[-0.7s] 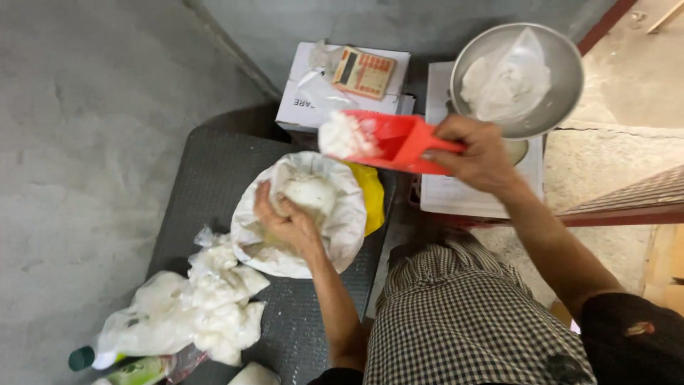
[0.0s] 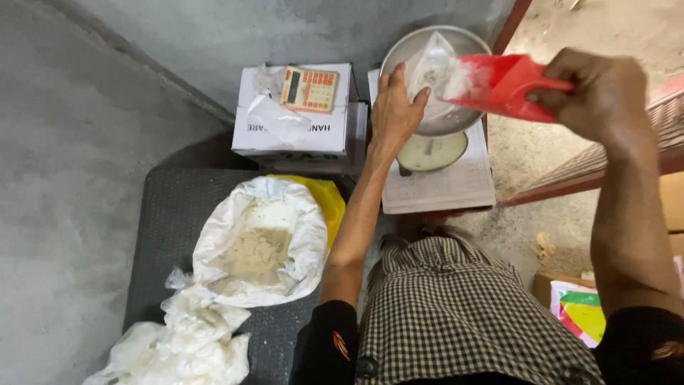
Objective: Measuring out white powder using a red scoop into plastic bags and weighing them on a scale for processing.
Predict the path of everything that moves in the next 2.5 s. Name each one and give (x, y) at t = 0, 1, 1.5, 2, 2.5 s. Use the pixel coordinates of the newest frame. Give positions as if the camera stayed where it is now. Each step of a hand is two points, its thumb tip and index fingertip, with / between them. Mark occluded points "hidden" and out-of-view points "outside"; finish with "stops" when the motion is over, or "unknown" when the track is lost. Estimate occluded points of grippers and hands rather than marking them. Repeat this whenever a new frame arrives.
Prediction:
red plastic scoop: (497, 86) (450, 70) (452, 73) (458, 70) (475, 73)
clear plastic bag of white powder: (436, 75) (428, 85) (429, 87) stops
left hand: (426, 89)/(401, 63) (408, 68)/(410, 61) (405, 66)/(406, 56) (403, 70)/(405, 61) (399, 76)/(400, 64)
right hand: (534, 94)/(548, 87) (478, 60)/(474, 55) (478, 78)/(485, 59) (489, 75)/(483, 55) (505, 79)/(510, 57)

